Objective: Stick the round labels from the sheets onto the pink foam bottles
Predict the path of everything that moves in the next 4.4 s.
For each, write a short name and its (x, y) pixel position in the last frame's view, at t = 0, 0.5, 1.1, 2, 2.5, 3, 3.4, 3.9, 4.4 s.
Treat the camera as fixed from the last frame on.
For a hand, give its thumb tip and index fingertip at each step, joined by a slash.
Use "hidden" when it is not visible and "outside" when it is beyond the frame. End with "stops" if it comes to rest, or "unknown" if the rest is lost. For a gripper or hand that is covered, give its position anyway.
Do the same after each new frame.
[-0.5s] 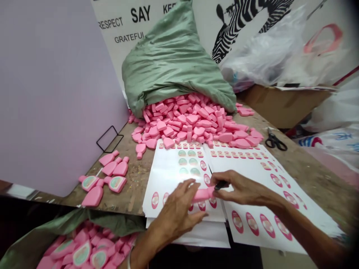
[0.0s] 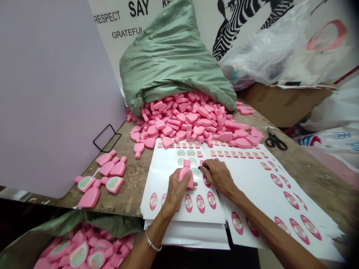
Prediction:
pink foam bottle: (186, 175) (187, 173) (184, 173) (182, 176) (169, 200) hidden hidden hidden hidden
pink foam bottle: (167, 142) (167, 142) (167, 142) (167, 142) (167, 142) (163, 143) (160, 180) (169, 174) (170, 174)
black tweezers: (205, 168) (204, 169) (212, 169) (201, 175) (194, 164) (169, 145) (182, 178) (189, 168) (189, 168)
round green label: hidden hidden (197, 168) (184, 177) (171, 202) hidden hidden hidden hidden
left hand: (191, 170)/(190, 172) (193, 167)/(191, 168) (178, 166)/(187, 170) (183, 172)/(187, 170) (174, 207)/(180, 197) (119, 218)/(125, 214) (163, 174)/(164, 170) (177, 169)/(175, 169) (173, 166)/(174, 168)
right hand: (202, 167)/(202, 168) (200, 170)/(202, 170) (204, 166)/(205, 169) (190, 173)/(189, 172) (184, 170)/(185, 159) (162, 150)/(170, 144) (173, 179)/(174, 177) (188, 167)/(189, 169) (183, 168)/(189, 168)

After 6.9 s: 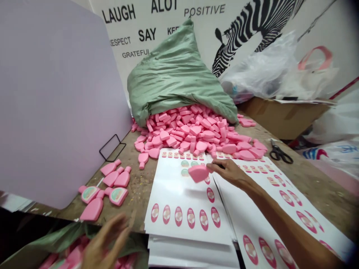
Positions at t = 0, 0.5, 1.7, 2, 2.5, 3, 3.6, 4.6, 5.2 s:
pink foam bottle: (199, 173) (187, 183) (191, 177) (191, 176) (192, 177) (192, 177) (190, 177) (192, 183) (192, 183)
black tweezers: (219, 165) (210, 170) (206, 171) (207, 171) (206, 173) (203, 169) hidden (212, 187) (213, 188)
round green label: hidden hidden hidden hidden hidden hidden (197, 170) (192, 184) (192, 185)
right hand: (207, 165)/(214, 174) (206, 168)/(206, 172) (204, 171)/(204, 174) (205, 171)/(205, 173) (202, 173)/(206, 174) (200, 171)/(203, 170) (200, 166)/(209, 171) (201, 186)/(198, 180) (200, 186)/(198, 180)

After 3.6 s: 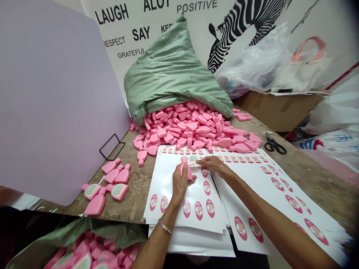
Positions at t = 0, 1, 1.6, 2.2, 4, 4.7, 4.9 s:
pink foam bottle: (198, 145) (198, 145) (198, 145) (198, 145) (193, 156) (167, 195) (174, 181)
black tweezers: hidden (206, 177) (206, 178) (206, 177) (196, 148) (203, 182) (198, 164)
round green label: (194, 164) (188, 176) (187, 177) (187, 177) hidden hidden hidden
left hand: (186, 163)/(187, 164) (177, 168)/(191, 168) (175, 167)/(190, 167) (176, 168)/(191, 170) (150, 215)/(150, 206) (172, 191)/(171, 189) (180, 177)/(178, 178)
right hand: (196, 160)/(205, 165) (195, 177)/(193, 172) (194, 177)/(193, 173) (194, 176)/(192, 172) (189, 151)/(193, 150) (197, 183)/(196, 179) (193, 165)/(196, 166)

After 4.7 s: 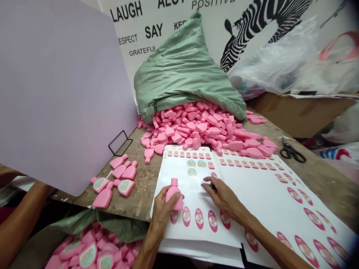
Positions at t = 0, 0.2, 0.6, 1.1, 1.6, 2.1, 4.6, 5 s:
pink foam bottle: (174, 196) (182, 183) (186, 177) (186, 176) (184, 177) (187, 177) hidden hidden
pink foam bottle: (149, 155) (149, 155) (149, 155) (149, 155) (149, 155) (149, 155) (150, 154) (189, 187)
black tweezers: (212, 186) (207, 167) (202, 170) (200, 172) (210, 170) (202, 178) hidden (205, 196)
round green label: (192, 173) (192, 173) (192, 173) (193, 170) (193, 167) (188, 178) hidden hidden
left hand: (180, 193)/(178, 190) (189, 179)/(187, 180) (192, 172)/(190, 173) (191, 171)/(189, 173) (183, 169)/(187, 171) (176, 167)/(191, 170) (148, 158)/(149, 155) (187, 182)/(187, 185)
right hand: (205, 186)/(205, 182) (203, 167)/(205, 169) (200, 169)/(201, 171) (196, 171)/(199, 173) (200, 166)/(202, 168) (194, 177)/(193, 175) unknown

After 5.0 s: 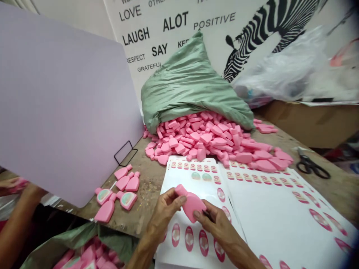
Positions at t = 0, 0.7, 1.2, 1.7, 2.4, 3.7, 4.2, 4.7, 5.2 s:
pink foam bottle: (191, 205) (183, 202) (198, 180) (197, 180) (198, 182) (196, 185) (175, 223) hidden hidden
pink foam bottle: (201, 153) (201, 153) (201, 153) (201, 153) (201, 153) (201, 153) (201, 153) (199, 153) (183, 203)
black tweezers: (208, 216) (219, 190) (213, 177) (213, 178) (222, 183) (217, 185) (211, 176) (203, 154) (203, 203)
round green label: (206, 177) (206, 177) (206, 177) (205, 180) (202, 183) (196, 189) (174, 227) hidden hidden
left hand: (188, 198)/(189, 202) (190, 195)/(188, 199) (203, 173)/(201, 176) (202, 173)/(201, 176) (188, 169)/(202, 176) (206, 188)/(204, 180) (182, 228)/(187, 217) (149, 216)/(150, 209) (179, 191)/(185, 190)
right hand: (192, 211)/(189, 212) (213, 190)/(213, 186) (213, 177)/(213, 178) (209, 178)/(212, 178) (210, 178)/(207, 177) (205, 181)/(205, 179) (199, 180)/(202, 169) (195, 157)/(204, 153) (194, 200)/(192, 194)

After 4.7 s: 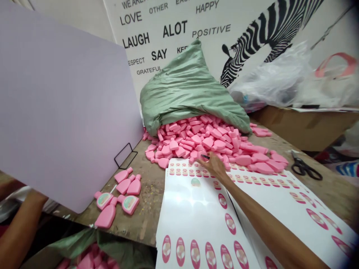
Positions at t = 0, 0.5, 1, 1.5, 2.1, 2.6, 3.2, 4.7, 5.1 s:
pink foam bottle: (201, 155) (190, 205) (190, 186) (190, 186) (189, 186) (188, 185) (191, 190) hidden hidden
black tweezers: (205, 157) (209, 205) (205, 179) (204, 180) (204, 179) (216, 176) (211, 191) (215, 162) (218, 164)
round green label: (196, 182) (196, 182) (196, 182) (196, 182) (197, 182) (201, 174) (192, 192) hidden hidden
left hand: (155, 219)/(154, 213) (185, 193)/(190, 192) (195, 179)/(192, 182) (194, 179)/(192, 182) (193, 178)/(191, 182) (189, 177)/(190, 180) (179, 180)/(195, 185) unknown
right hand: (198, 159)/(206, 156) (200, 202)/(197, 196) (205, 178)/(205, 180) (204, 178)/(205, 180) (201, 180)/(205, 181) (206, 173)/(210, 176) (199, 189)/(197, 187) (208, 164)/(217, 160) (212, 165)/(219, 164)

